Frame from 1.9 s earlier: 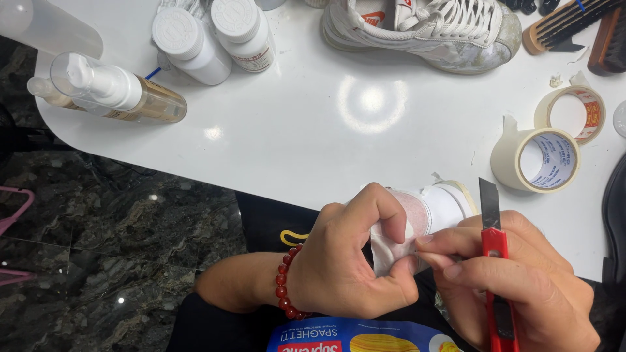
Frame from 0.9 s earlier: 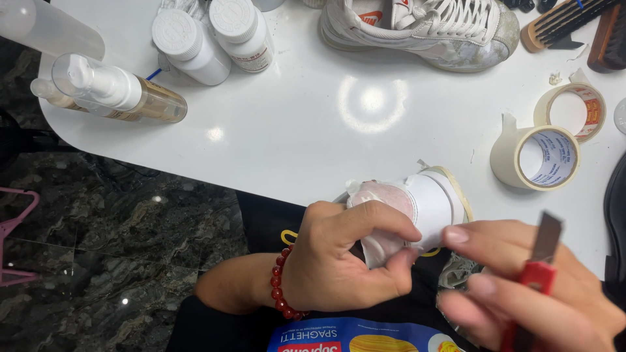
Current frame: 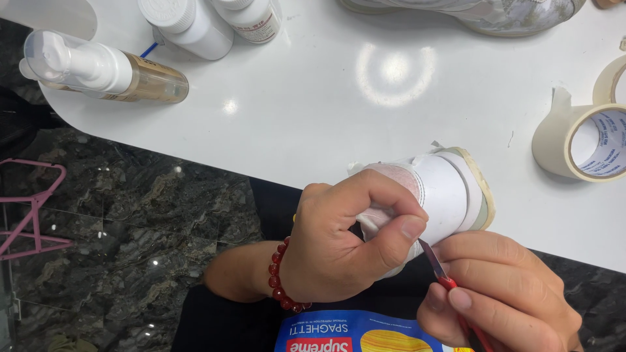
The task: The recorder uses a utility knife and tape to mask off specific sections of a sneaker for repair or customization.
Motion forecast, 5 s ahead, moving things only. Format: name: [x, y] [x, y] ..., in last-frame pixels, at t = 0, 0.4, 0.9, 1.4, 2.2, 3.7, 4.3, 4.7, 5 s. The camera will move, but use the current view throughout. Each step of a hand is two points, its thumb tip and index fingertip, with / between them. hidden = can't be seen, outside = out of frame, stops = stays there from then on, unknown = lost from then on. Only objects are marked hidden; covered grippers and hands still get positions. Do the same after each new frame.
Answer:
right hand: [412, 278]/[462, 284] [404, 276]/[450, 281] [397, 282]/[440, 279] [401, 290]/[447, 283] [420, 279]/[458, 271] [416, 274]/[454, 271] [420, 269]/[454, 272] [417, 269]/[455, 272] [425, 271]/[459, 271]

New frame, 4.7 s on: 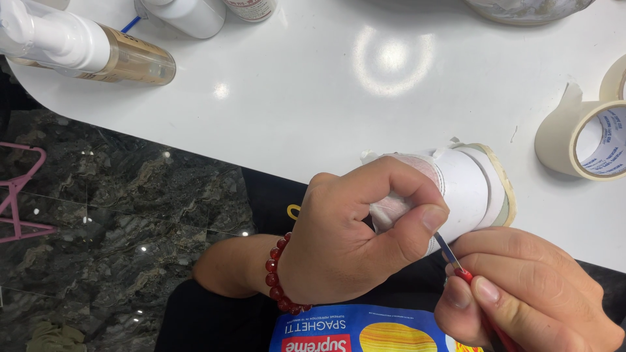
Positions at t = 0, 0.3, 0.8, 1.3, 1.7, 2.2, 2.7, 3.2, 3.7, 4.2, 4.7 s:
red utility knife: [479, 306] [485, 307] [482, 309] [483, 308] [482, 310] [551, 299] [602, 332] [554, 327] [530, 325] stops
white sneaker with masked swoosh and heel: [450, 196] [450, 195] [451, 195] [451, 195] [454, 195] [452, 199] [461, 211] [448, 213] stops
left hand: [436, 217]/[431, 206] [437, 218]/[431, 207] [437, 220]/[430, 206] [439, 218]/[431, 206] [442, 221]/[432, 206] [427, 208]/[434, 194] [437, 264]/[434, 200] [404, 262]/[418, 183] [418, 264]/[418, 207] [422, 264]/[418, 210] [419, 271]/[415, 216]
right hand: [435, 267]/[480, 273] [443, 270]/[484, 272] [440, 268]/[483, 279] [438, 270]/[484, 274] [437, 270]/[482, 279] [513, 284]/[538, 264] [576, 335]/[577, 290] [498, 306]/[537, 288] [471, 293]/[504, 277] [462, 288]/[497, 279] [471, 291]/[504, 274]

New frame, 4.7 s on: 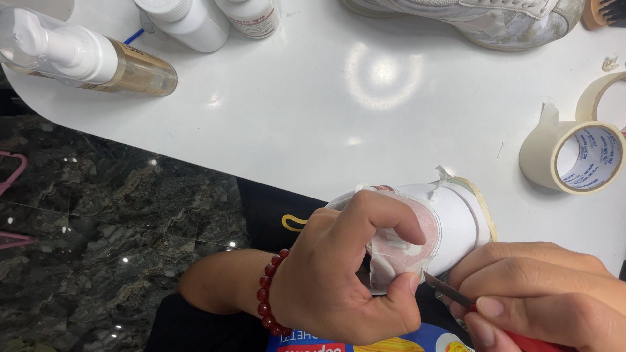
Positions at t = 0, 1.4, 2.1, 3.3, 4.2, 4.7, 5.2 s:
red utility knife: [509, 332] [470, 304] [449, 302] [471, 318] [547, 300] [589, 288] [565, 287]
white sneaker with masked swoosh and heel: [437, 227] [423, 210] [424, 204] [429, 209] [424, 225] [427, 219] [446, 226]
thin masking tape scrap: hidden hidden [426, 256] hidden [455, 241] hidden hidden
left hand: [408, 283]/[404, 231] [410, 274]/[388, 232] [416, 271]/[386, 233] [405, 269]/[375, 239] [409, 277]/[387, 252] [405, 254]/[384, 220] [406, 245]/[408, 187]
right hand: [457, 303]/[487, 287] [472, 287]/[461, 275] [454, 290]/[463, 281] [464, 302]/[470, 286] [469, 247]/[520, 250] [513, 226]/[556, 239] [510, 231]/[547, 242]

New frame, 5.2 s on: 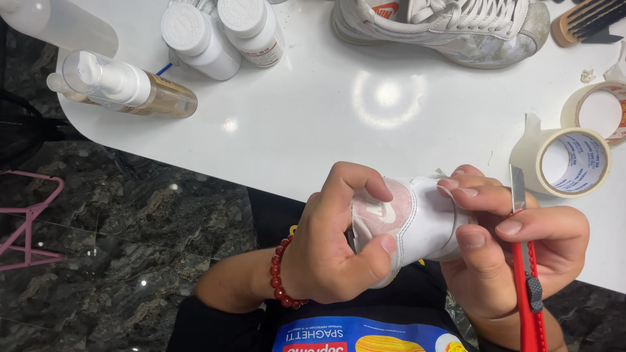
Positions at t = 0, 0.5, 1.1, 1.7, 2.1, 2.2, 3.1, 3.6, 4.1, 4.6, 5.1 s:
red utility knife: [525, 272] [511, 283] [496, 260] [473, 251] [472, 252] [471, 253] [463, 244] [472, 228] [574, 193] [612, 235] [616, 239]
white sneaker with masked swoosh and heel: [416, 223] [398, 226] [383, 228] [381, 227] [381, 225] [380, 225] [375, 224] [372, 220] [360, 190] [311, 165] [343, 167]
thin masking tape scrap: hidden hidden [416, 174] [409, 171] [408, 174] [405, 175] [399, 170] [436, 159] [471, 148] [524, 173] [555, 172]
left hand: [380, 241]/[379, 189] [370, 242]/[402, 177] [361, 217]/[404, 174] [366, 227]/[399, 176] [360, 236]/[388, 184] [361, 235]/[385, 187] [359, 233]/[373, 182] [361, 212]/[375, 166] [384, 147]/[386, 112] [458, 154]/[459, 117] [561, 167]/[562, 158]
right hand: [474, 225]/[508, 233] [469, 237]/[496, 247] [450, 214]/[478, 216] [432, 203]/[459, 204] [432, 205]/[460, 206] [430, 207]/[459, 208] [423, 192]/[452, 198] [428, 183]/[452, 187] [501, 159]/[526, 150] [544, 185]/[570, 182] [569, 176]/[595, 178]

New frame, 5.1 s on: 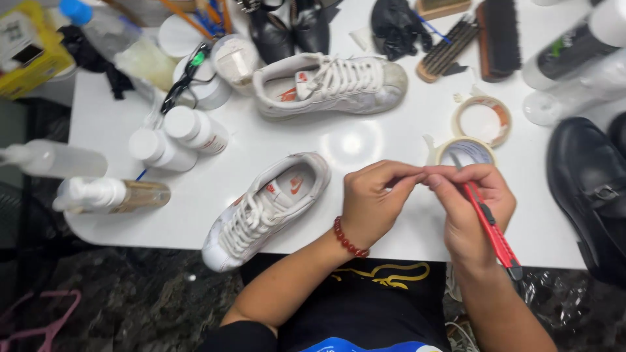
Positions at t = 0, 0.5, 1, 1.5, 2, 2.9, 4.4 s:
red utility knife: [486, 217] [567, 145] [585, 143] [584, 145] [566, 138] [492, 159] [386, 140]
white sneaker with masked swoosh and heel: [266, 211] [266, 211] [266, 211] [266, 211] [266, 211] [284, 191] [322, 187]
left hand: [417, 173]/[417, 166] [430, 95]/[427, 92] [433, 102]/[430, 99] [437, 109]/[429, 109] [424, 107]/[430, 107] [282, 207]/[286, 140] [310, 93]/[295, 98]
right hand: [435, 177]/[452, 173] [601, 128]/[530, 111] outside/[544, 113] [578, 101]/[530, 113] [579, 102]/[523, 117] [477, 127]/[451, 142] [357, 136]/[352, 109]

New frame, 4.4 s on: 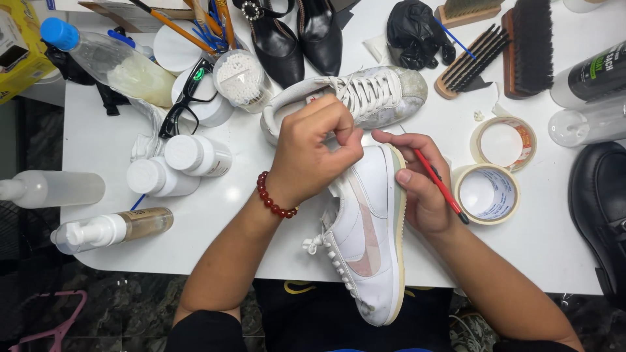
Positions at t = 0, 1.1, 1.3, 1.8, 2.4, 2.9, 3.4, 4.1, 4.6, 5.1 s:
red utility knife: [434, 179] [448, 166] [443, 174] [437, 184] [436, 165] [475, 167] [505, 167] [504, 178] stops
white sneaker with masked swoosh and heel: [367, 235] [361, 239] [362, 237] [363, 235] [365, 234] [380, 239] stops
small masking tape scrap: hidden hidden hidden [387, 161] [393, 142] [417, 149] [424, 143] [447, 136] [476, 128] [467, 124]
left hand: [356, 129]/[340, 135] [349, 156]/[338, 163] [348, 154]/[337, 160] [356, 152]/[343, 158] [352, 152]/[340, 156] [421, 148]/[429, 124] [429, 140]/[421, 137] [443, 142]/[444, 134] [470, 120]/[469, 117] [472, 110]/[472, 107]
right hand: [404, 175]/[395, 139] [420, 142]/[411, 135] [400, 164]/[400, 147] [392, 170]/[402, 160] [406, 151]/[408, 147] [425, 150]/[438, 139] [443, 153]/[451, 138] [455, 144]/[477, 133] [458, 145]/[495, 137] [472, 131]/[485, 120]

